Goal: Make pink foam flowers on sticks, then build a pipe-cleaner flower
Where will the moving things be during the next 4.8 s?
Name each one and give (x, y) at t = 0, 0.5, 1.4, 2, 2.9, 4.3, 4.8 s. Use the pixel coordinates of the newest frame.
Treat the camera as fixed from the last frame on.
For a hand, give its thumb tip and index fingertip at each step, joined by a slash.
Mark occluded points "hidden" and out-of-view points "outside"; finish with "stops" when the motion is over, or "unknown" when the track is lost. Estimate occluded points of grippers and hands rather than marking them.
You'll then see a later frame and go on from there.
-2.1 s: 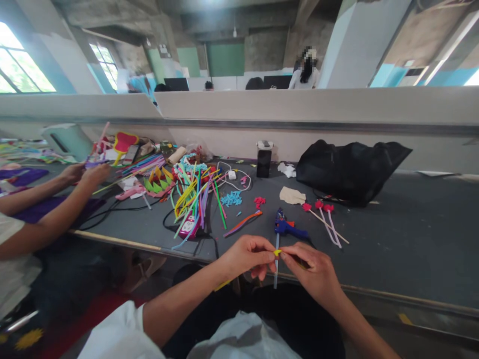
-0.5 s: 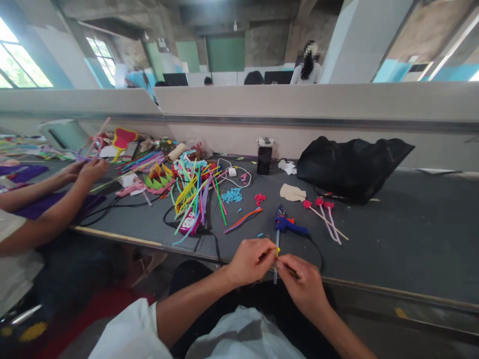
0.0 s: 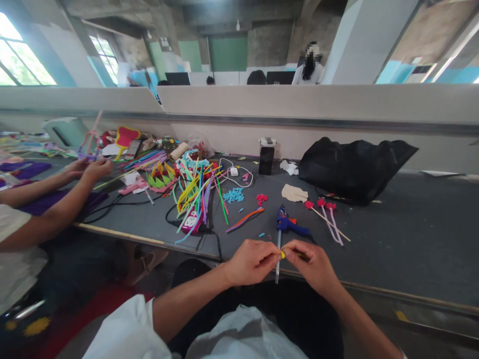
yellow pipe cleaner: (282, 255) (281, 252) (285, 261) (231, 245) (274, 249) (232, 246) (271, 243)
left hand: (280, 259)/(281, 263) (274, 255)/(280, 260) (278, 270)/(276, 275) (269, 261)/(269, 265) (270, 250)/(271, 255) (269, 254)/(269, 258) (266, 246)/(269, 252)
right hand: (285, 250)/(284, 259) (285, 248)/(285, 259) (287, 251)/(286, 259) (282, 250)/(282, 259) (277, 256)/(275, 264) (277, 256)/(277, 263) (273, 251)/(272, 260)

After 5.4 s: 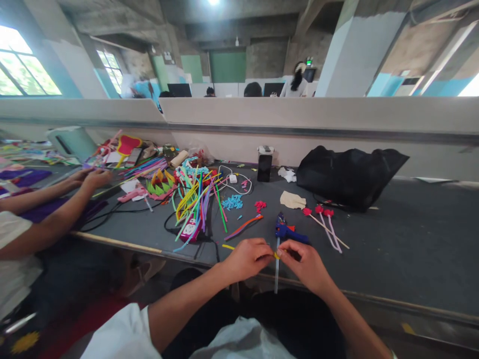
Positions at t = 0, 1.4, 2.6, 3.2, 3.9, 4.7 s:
yellow pipe cleaner: (274, 255) (277, 261) (279, 270) (249, 310) (290, 270) (274, 249)
left hand: (271, 257)/(272, 263) (271, 261)/(274, 269) (279, 274)/(277, 277) (283, 298)/(279, 296) (283, 272)/(284, 268) (282, 250)/(283, 255)
right hand: (278, 251)/(277, 258) (278, 255)/(277, 260) (290, 273)/(286, 276) (283, 298)/(291, 306) (288, 262)/(294, 272) (286, 252)/(290, 264)

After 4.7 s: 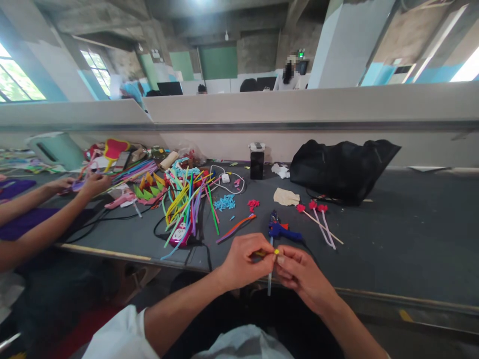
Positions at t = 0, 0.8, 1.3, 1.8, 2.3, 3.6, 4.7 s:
yellow pipe cleaner: (263, 253) (256, 252) (274, 268) (273, 263) (272, 265) (224, 293) (236, 285)
left hand: (272, 255)/(273, 260) (267, 260)/(274, 259) (270, 268)/(272, 270) (269, 265)/(279, 260) (271, 269)/(274, 273) (275, 271)/(268, 276) (273, 274)/(267, 274)
right hand: (275, 256)/(281, 268) (277, 256)/(281, 268) (280, 269)/(282, 279) (278, 262)/(284, 273) (276, 267)/(282, 278) (277, 273)/(278, 282) (277, 272)/(276, 280)

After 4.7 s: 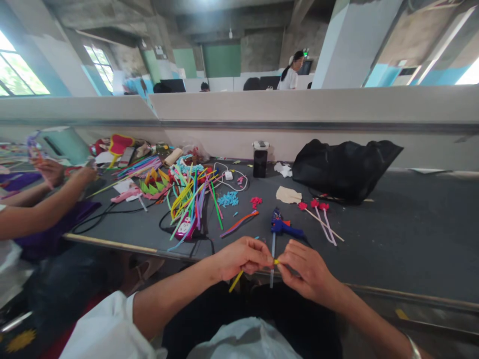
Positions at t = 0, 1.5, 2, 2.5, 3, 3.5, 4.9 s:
yellow pipe cleaner: (240, 274) (276, 263) (273, 260) (273, 269) (242, 280) (242, 293) (246, 219)
left hand: (276, 264)/(270, 265) (276, 268)/(271, 267) (269, 264)/(270, 265) (273, 270)/(268, 274) (263, 248)/(257, 256) (272, 267)/(265, 271) (238, 225)/(239, 228)
right hand: (280, 264)/(279, 271) (281, 265)/(283, 272) (277, 262)/(278, 270) (278, 270)/(280, 280) (278, 250)/(274, 246) (273, 263)/(270, 269) (264, 213)/(263, 213)

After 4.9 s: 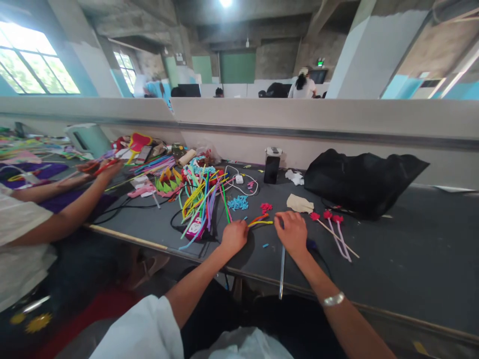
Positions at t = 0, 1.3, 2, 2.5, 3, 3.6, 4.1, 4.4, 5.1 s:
yellow pipe cleaner: (256, 223) (271, 239) (279, 244) (285, 267) (269, 254) (247, 239) (243, 235) (243, 227) (242, 227)
orange pipe cleaner: (258, 218) (272, 224) (293, 239) (288, 260) (276, 238) (253, 240) stops
purple pipe cleaner: hidden (276, 241) (295, 244) (289, 274) (278, 244) (253, 242) stops
left hand: (248, 229)/(249, 232) (273, 255)/(271, 264) (278, 265)/(276, 276) (282, 289)/(283, 303) (265, 285)/(272, 282) (243, 233)/(245, 231) (249, 239)/(247, 228) (242, 237)/(247, 232) (241, 234)/(241, 226)
right hand: (276, 220)/(274, 219) (275, 224)/(267, 232) (276, 250)/(268, 254) (291, 245)/(285, 251) (268, 250)/(263, 257) (255, 229)/(256, 227) (319, 244)/(317, 239) (315, 244)/(312, 240) (312, 237)/(313, 239)

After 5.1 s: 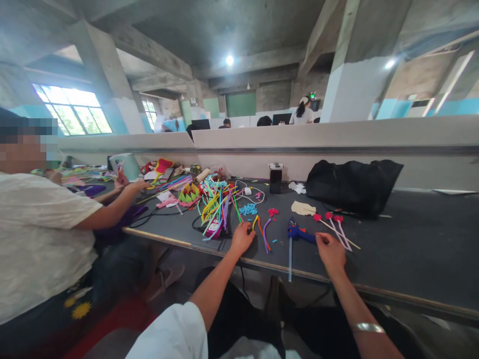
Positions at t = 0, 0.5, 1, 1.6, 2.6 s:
yellow pipe cleaner: (253, 226) (254, 223) (251, 234) (255, 217) (266, 208)
blue hot glue gun: (299, 232) (300, 232) (292, 225) (306, 198) (287, 204)
left hand: (253, 232)/(252, 226) (254, 229)/(253, 226) (255, 221)/(256, 221) (257, 203)/(257, 205) (267, 208)/(266, 210)
right hand: (316, 232)/(318, 235) (313, 238)/(311, 233) (300, 237)/(295, 230) (309, 208)/(311, 210) (293, 222)/(293, 228)

